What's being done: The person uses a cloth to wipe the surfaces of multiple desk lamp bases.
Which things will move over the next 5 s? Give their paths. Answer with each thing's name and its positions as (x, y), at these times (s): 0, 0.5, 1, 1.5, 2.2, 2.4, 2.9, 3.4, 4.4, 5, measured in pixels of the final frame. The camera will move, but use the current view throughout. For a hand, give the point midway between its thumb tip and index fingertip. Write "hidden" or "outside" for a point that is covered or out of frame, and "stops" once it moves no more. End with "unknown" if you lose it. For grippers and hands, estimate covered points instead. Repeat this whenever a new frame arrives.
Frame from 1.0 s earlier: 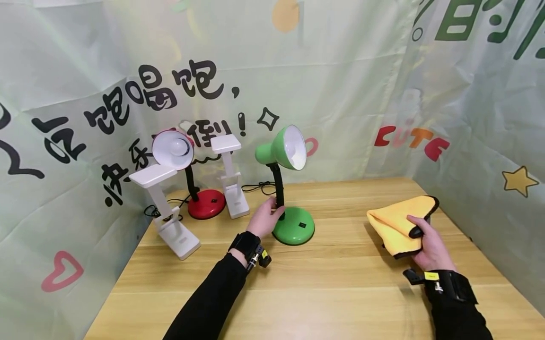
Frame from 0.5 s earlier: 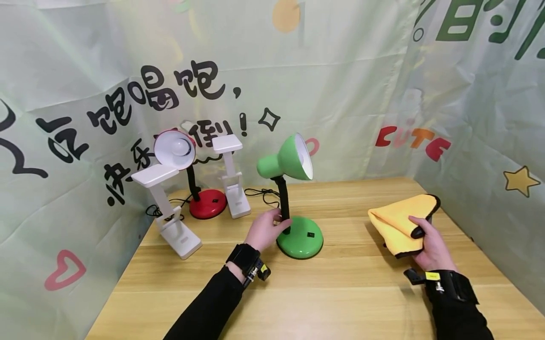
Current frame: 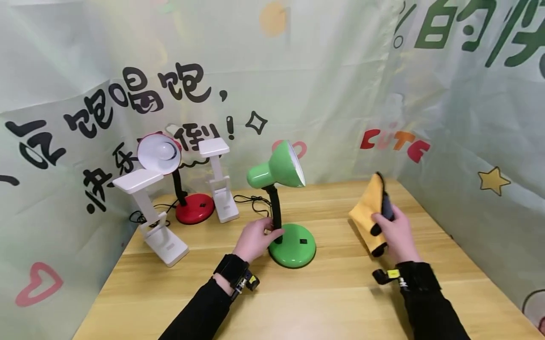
yellow and gray cloth: (370, 214) (301, 231) (306, 224) (305, 245) (295, 236) (293, 230) (299, 217) (304, 232) (294, 245) (305, 238)
right hand: (379, 208) (307, 229) (300, 230) (309, 255) (309, 235) (305, 228) (297, 225) (307, 245) (294, 262) (314, 244)

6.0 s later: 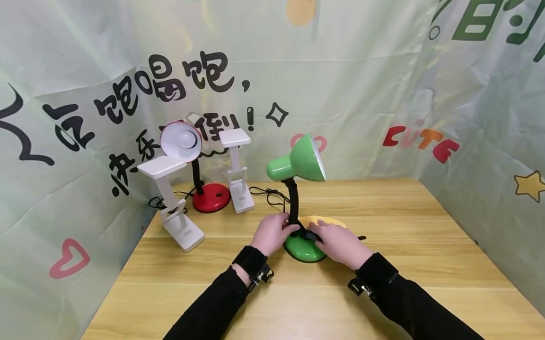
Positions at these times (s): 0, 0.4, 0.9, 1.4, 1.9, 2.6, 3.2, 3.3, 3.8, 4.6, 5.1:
yellow and gray cloth: (320, 226) (322, 241) (310, 240) (322, 247) (317, 230) (320, 216) (320, 242) (318, 246) (313, 241) (324, 239) (312, 220)
right hand: (321, 234) (323, 255) (302, 258) (327, 259) (323, 231) (317, 222) (323, 252) (320, 257) (301, 255) (331, 244) (320, 221)

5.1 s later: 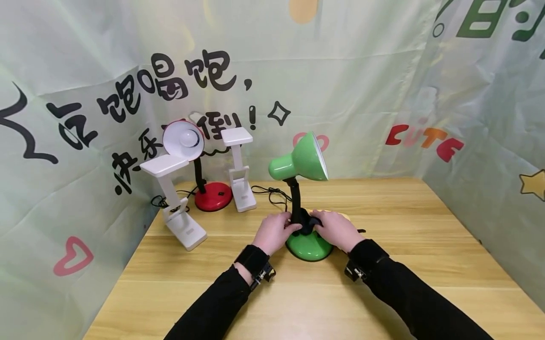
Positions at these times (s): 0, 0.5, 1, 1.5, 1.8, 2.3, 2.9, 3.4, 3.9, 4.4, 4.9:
yellow and gray cloth: (314, 219) (317, 213) (325, 232) (311, 243) (311, 239) (317, 249) (322, 235) (311, 218) (316, 214) (324, 234) (312, 243)
right hand: (322, 220) (315, 218) (326, 240) (308, 261) (298, 258) (319, 263) (329, 238) (317, 216) (317, 222) (328, 245) (309, 264)

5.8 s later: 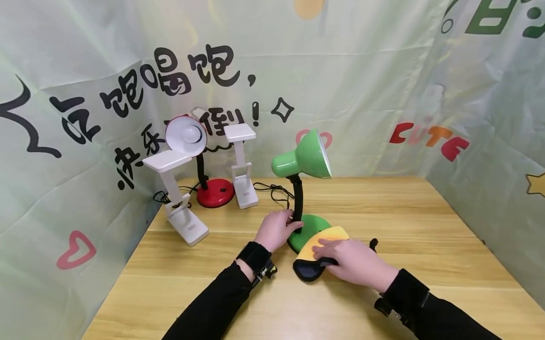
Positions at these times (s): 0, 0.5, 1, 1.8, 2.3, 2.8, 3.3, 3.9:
yellow and gray cloth: (324, 246) (322, 228) (312, 213) (323, 238) (312, 238) (314, 248) (333, 236) (319, 211)
right hand: (329, 258) (329, 230) (316, 214) (323, 249) (298, 261) (317, 259) (340, 235) (313, 215)

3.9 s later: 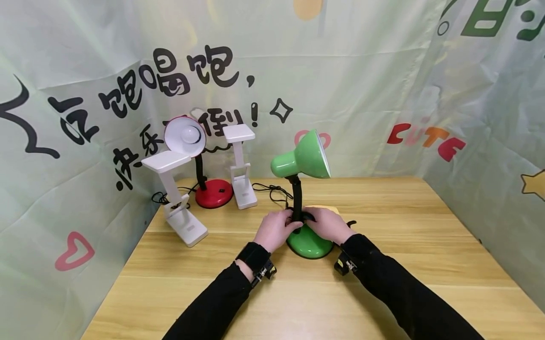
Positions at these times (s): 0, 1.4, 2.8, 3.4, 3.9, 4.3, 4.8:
yellow and gray cloth: (318, 211) (311, 236) (316, 209) (308, 210) (341, 267) (318, 281) (318, 279)
right hand: (312, 215) (305, 256) (318, 211) (320, 213) (334, 239) (306, 258) (305, 259)

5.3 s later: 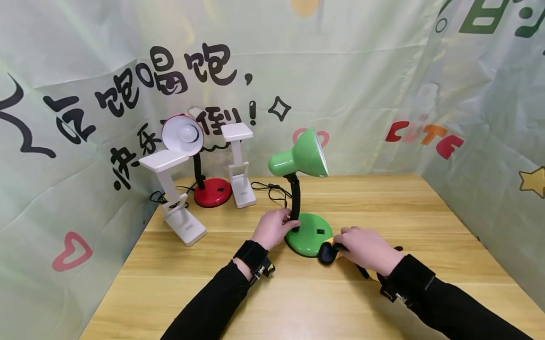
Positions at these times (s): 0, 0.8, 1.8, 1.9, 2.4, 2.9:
yellow and gray cloth: (336, 249) hidden (347, 254) (345, 256) (308, 252) (307, 236)

